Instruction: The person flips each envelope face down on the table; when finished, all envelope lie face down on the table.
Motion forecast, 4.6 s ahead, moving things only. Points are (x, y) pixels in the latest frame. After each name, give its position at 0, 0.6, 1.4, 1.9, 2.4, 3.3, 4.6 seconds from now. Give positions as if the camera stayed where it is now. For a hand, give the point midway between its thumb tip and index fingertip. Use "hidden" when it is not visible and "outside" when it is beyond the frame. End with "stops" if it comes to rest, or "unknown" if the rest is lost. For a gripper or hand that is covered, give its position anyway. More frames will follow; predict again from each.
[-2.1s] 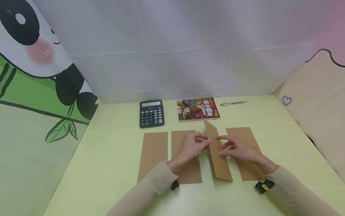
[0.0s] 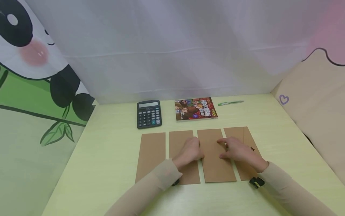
left hand: (195, 153) (196, 154) (211, 144) (223, 149) (226, 154) stops
right hand: (213, 148) (213, 148) (229, 143) (241, 142) (247, 145) (249, 147) (253, 140)

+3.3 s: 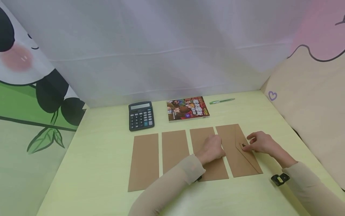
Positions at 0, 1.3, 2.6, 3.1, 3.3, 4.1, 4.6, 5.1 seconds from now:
brown paper envelope: (237, 149) (241, 147) (234, 146) (233, 143) (233, 141) (236, 142) (238, 145) (239, 147)
left hand: (217, 152) (219, 151) (231, 139) (229, 138) (230, 138) (227, 138) (224, 135) (220, 149)
right hand: (240, 144) (244, 137) (229, 142) (228, 140) (228, 140) (231, 138) (234, 140) (236, 142)

